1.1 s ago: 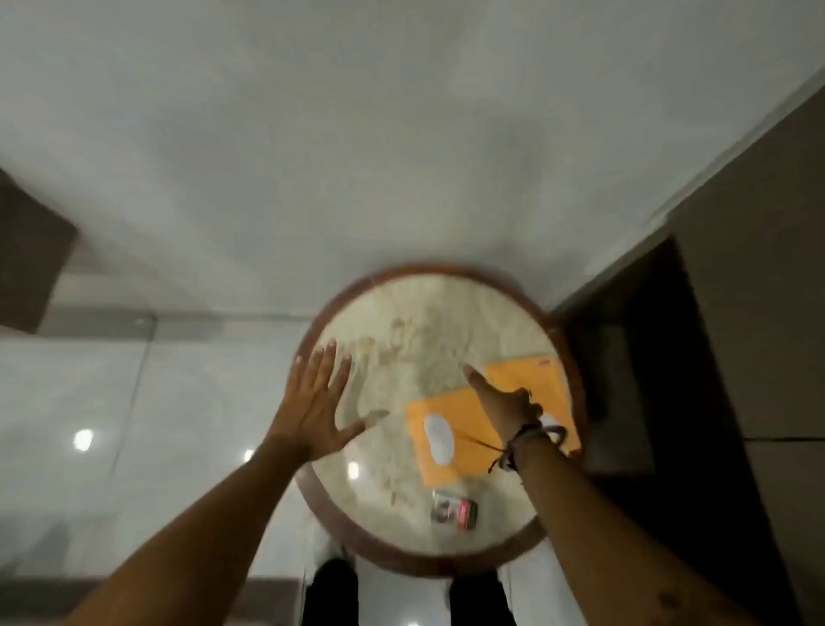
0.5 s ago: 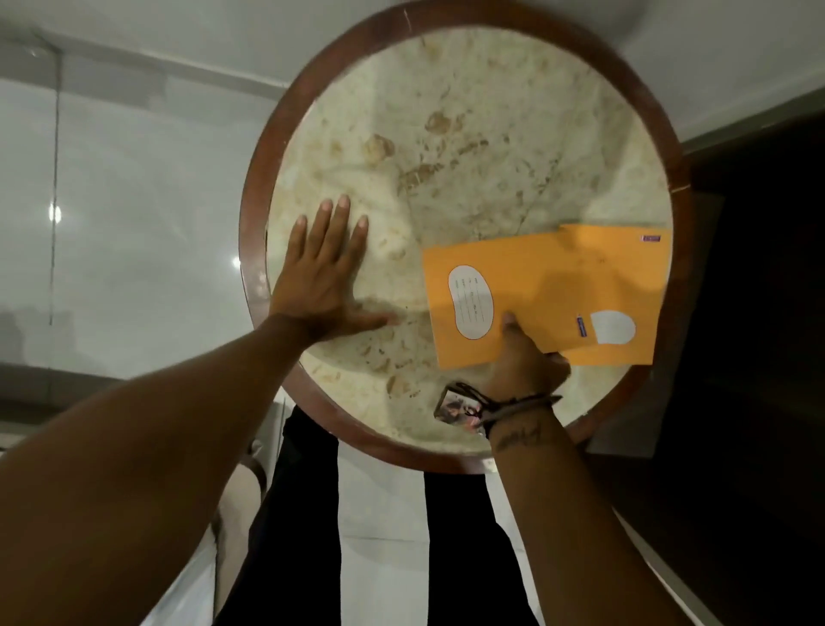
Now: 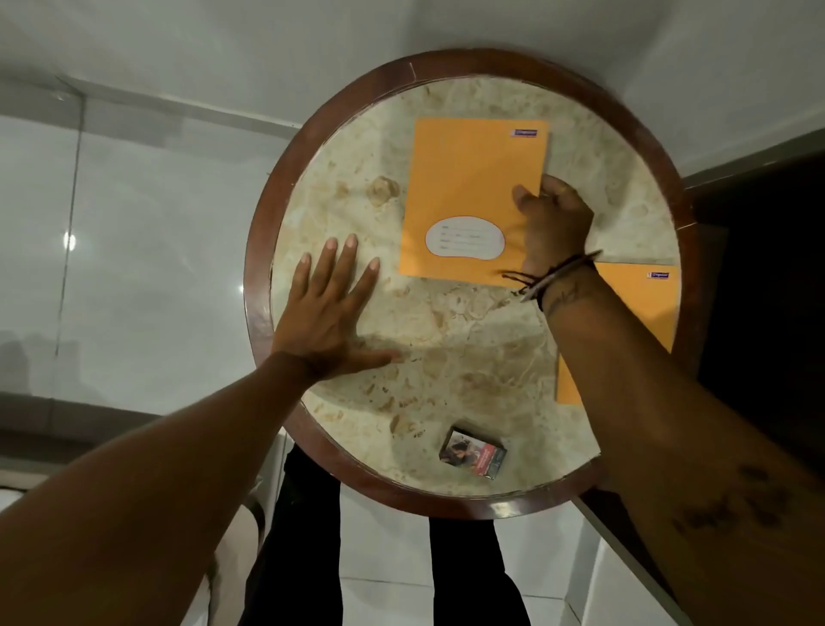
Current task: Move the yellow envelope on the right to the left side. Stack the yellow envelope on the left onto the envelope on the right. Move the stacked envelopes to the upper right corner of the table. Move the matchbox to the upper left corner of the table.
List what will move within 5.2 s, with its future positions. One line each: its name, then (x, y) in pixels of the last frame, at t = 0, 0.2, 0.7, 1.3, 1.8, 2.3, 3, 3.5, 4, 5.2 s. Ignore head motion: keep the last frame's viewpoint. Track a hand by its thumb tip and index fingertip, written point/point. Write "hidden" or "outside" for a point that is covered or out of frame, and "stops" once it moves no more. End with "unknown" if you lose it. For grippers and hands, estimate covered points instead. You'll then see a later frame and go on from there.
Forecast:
yellow envelope with white label: (473, 201) (464, 203) (464, 203) (464, 203) (485, 153) (513, 88) hidden hidden hidden hidden
yellow envelope with white label: (629, 316) (629, 316) (609, 340) (545, 234) (461, 212) (495, 183) (590, 203) (608, 215) (616, 210) (613, 209)
small red and black matchbox: (472, 453) (472, 453) (472, 453) (472, 453) (472, 453) (472, 453) (472, 453) (472, 453) (472, 453) (491, 176)
left hand: (401, 349)/(369, 254) (400, 348)/(369, 255) (400, 349)/(367, 254) (402, 348)/(369, 251) (399, 318)/(368, 248) (453, 136)/(424, 156) (541, 214)/(498, 244) (575, 212)/(535, 226) (571, 216)/(544, 239) (413, 298)/(373, 222)
right hand: (516, 197)/(529, 189) (522, 220)/(532, 210) (592, 320)/(651, 327) (590, 212)/(579, 207) (500, 181)/(537, 190) (508, 181)/(533, 181) (625, 224)/(623, 232) (630, 226)/(626, 237) (636, 224)/(637, 229) (466, 168)/(503, 180)

